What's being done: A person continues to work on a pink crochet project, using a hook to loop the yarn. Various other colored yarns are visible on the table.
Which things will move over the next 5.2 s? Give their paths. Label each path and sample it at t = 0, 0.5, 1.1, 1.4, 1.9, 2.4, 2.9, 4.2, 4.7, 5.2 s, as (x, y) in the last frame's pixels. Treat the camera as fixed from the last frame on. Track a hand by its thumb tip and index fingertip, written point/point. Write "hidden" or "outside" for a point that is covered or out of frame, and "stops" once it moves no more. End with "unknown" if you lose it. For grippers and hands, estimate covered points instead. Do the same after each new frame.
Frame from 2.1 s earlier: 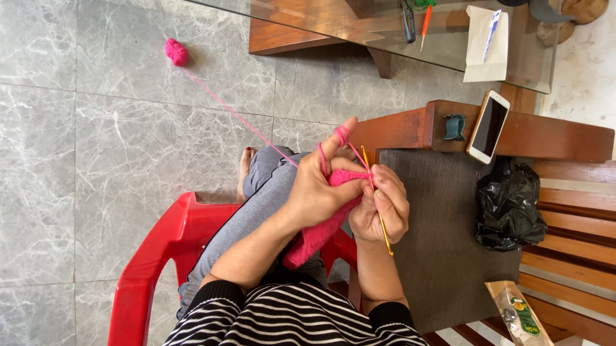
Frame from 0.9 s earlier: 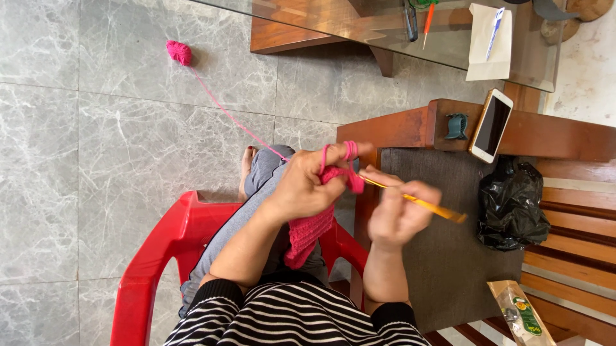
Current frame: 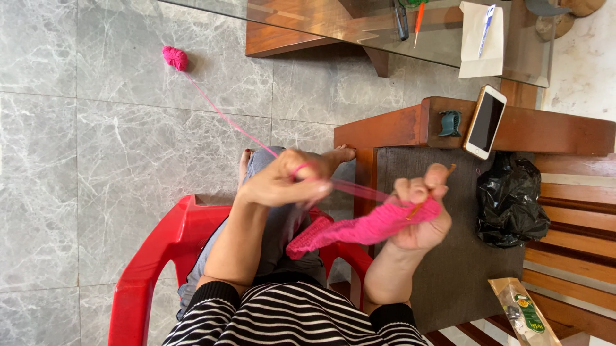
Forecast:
gold crochet hook: (429, 195) (412, 200) (409, 205) (387, 216) (416, 196) (419, 198) (423, 197) (365, 162) (371, 172) (395, 185)
pink crochet piece: (364, 227) (346, 226) (341, 206) (335, 211) (332, 209) (331, 213) (331, 215) (319, 183) (318, 182) (315, 187)
left hand: (339, 186)/(306, 212) (348, 169)/(331, 105) (373, 198)/(318, 108) (373, 206)/(340, 113) (365, 208)/(346, 115) (357, 215)/(341, 115) (354, 213)/(365, 120) (336, 168)/(297, 96) (340, 179)/(302, 76) (340, 185)/(323, 86)
right hand: (440, 191)/(437, 193) (419, 200)/(414, 197) (404, 202)/(413, 203) (377, 211)/(388, 216) (410, 197)/(410, 195) (417, 201)/(414, 201) (419, 197)/(420, 199) (338, 161)/(346, 161) (354, 176)/(354, 168) (379, 185)/(379, 180)

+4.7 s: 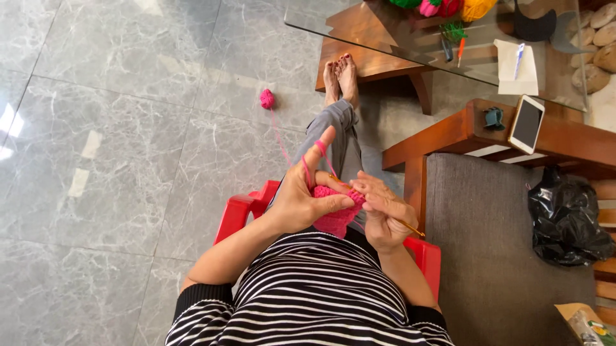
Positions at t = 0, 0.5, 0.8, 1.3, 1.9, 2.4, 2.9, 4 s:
gold crochet hook: (379, 206) (400, 220) (403, 220) (386, 197) (392, 196) (401, 199) (400, 207) (382, 228)
pink crochet piece: (335, 210) (332, 212) (321, 221) (346, 207) (340, 204) (335, 209) (330, 209) (332, 204)
left hand: (353, 208)/(329, 130) (352, 212)/(343, 137) (337, 220)/(361, 168) (367, 218)/(354, 156) (353, 207)/(358, 166) (347, 208)/(359, 178) (344, 208)/(355, 181) (346, 198)/(354, 176)
right hand: (365, 207)/(365, 202) (387, 219)/(387, 214) (397, 220)/(393, 219) (378, 196)/(376, 194) (389, 197)/(388, 196) (400, 199)/(395, 198) (387, 206)/(388, 204) (365, 215)/(363, 218)

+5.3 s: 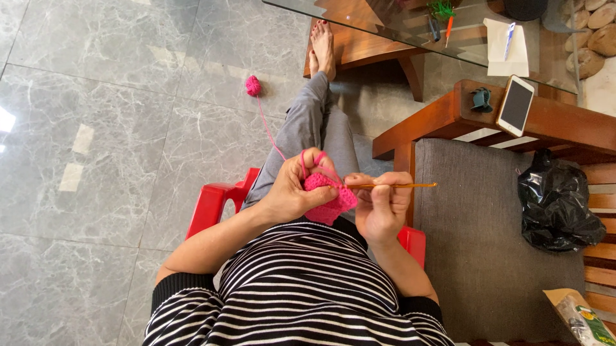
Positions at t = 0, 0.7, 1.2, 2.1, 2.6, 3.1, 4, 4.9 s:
gold crochet hook: (387, 185) (351, 200) (382, 203) (364, 203) (368, 203) (397, 213) (397, 198) (370, 230)
pink crochet piece: (329, 198) (326, 201) (323, 199) (329, 201) (325, 199) (309, 206) (348, 204) (336, 206)
left hand: (341, 191)/(336, 175) (345, 191)/(323, 131) (337, 194)/(321, 120) (350, 198)/(340, 139) (341, 199)/(331, 128) (327, 200)/(347, 162) (334, 191)/(323, 185) (349, 212)/(333, 132)
right hand: (385, 186)/(381, 185) (342, 193)/(339, 195) (377, 202)/(373, 198) (353, 201)/(351, 195) (359, 206)/(356, 199) (392, 215)/(387, 209) (404, 194)/(396, 195) (359, 220)/(359, 219)

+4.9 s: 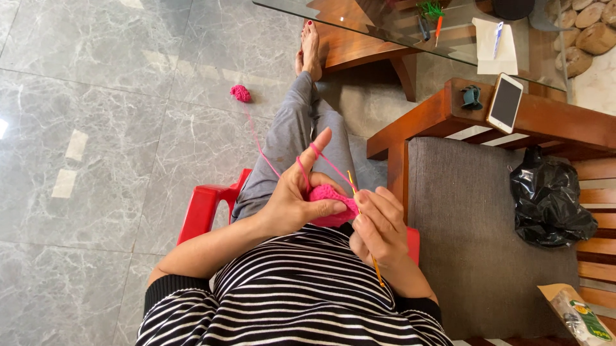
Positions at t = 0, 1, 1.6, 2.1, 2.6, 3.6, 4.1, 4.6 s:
gold crochet hook: (366, 229) (399, 192) (373, 236) (358, 214) (397, 210) (370, 204) (392, 200) (382, 188)
pink crochet piece: (332, 206) (331, 206) (325, 198) (325, 205) (324, 206) (323, 196) (319, 203) (320, 207)
left hand: (345, 212)/(328, 133) (339, 208)/(341, 147) (340, 197)/(339, 148) (338, 206)/(335, 139) (334, 201)/(341, 150) (333, 194)/(326, 132) (331, 196)/(341, 159) (331, 202)/(345, 171)
right hand: (355, 220)/(355, 219) (405, 192)/(397, 191) (353, 229)/(356, 227) (352, 217)/(351, 214) (399, 209)/(389, 211) (359, 203)/(356, 198) (385, 201)/(380, 198) (381, 189)/(376, 187)

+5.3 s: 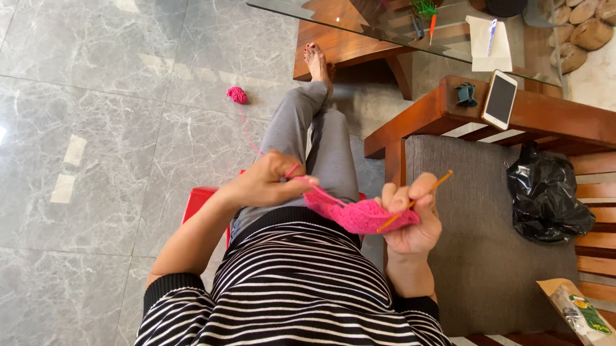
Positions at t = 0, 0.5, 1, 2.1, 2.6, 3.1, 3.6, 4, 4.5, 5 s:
gold crochet hook: (415, 201) (392, 196) (367, 211) (379, 206) (363, 195) (358, 206) (379, 185) (383, 188) (385, 201) (380, 219)
pink crochet piece: (358, 213) (348, 212) (328, 209) (296, 212) (321, 204) (327, 205) (324, 204) (322, 205) stops
left hand: (314, 185)/(287, 195) (302, 206)/(282, 221) (342, 212)/(304, 129) (312, 210)/(332, 148) (337, 205)/(328, 149) (337, 210)/(337, 153) (331, 205)/(338, 162) (328, 205)/(338, 167) (322, 200)/(338, 174) (324, 197)/(337, 175)
right hand: (428, 197)/(415, 197) (400, 192)/(392, 195) (361, 209)/(362, 207) (375, 209)/(372, 205) (355, 197)/(354, 192) (349, 206)/(347, 208) (385, 186)/(379, 185) (391, 187)/(384, 186) (385, 204)/(380, 199) (368, 215)/(348, 207)

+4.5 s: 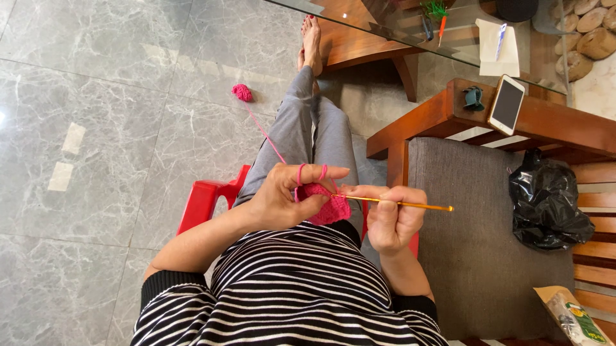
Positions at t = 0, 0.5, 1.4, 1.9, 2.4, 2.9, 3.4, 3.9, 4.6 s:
gold crochet hook: (393, 202) (388, 219) (394, 203) (361, 225) (352, 201) (366, 224) (374, 192) (406, 213) (381, 213)
pink crochet piece: (323, 205) (324, 202) (324, 210) (321, 193) (326, 198) (319, 193) (329, 196) (354, 220) (339, 212)
left hand: (329, 198)/(347, 173) (331, 195)/(346, 174) (329, 206)/(345, 176) (328, 186)/(334, 155) (337, 196)/(338, 141) (326, 185)/(333, 161) (331, 192)/(342, 165) (325, 173)/(324, 166) (346, 226)/(307, 121)
right hand: (393, 204)/(388, 199) (376, 215)/(355, 206) (388, 203)/(387, 201) (346, 219)/(346, 214) (343, 200)/(344, 200) (355, 220)/(352, 213) (370, 191)/(370, 190) (418, 210)/(409, 208) (375, 212)/(379, 213)

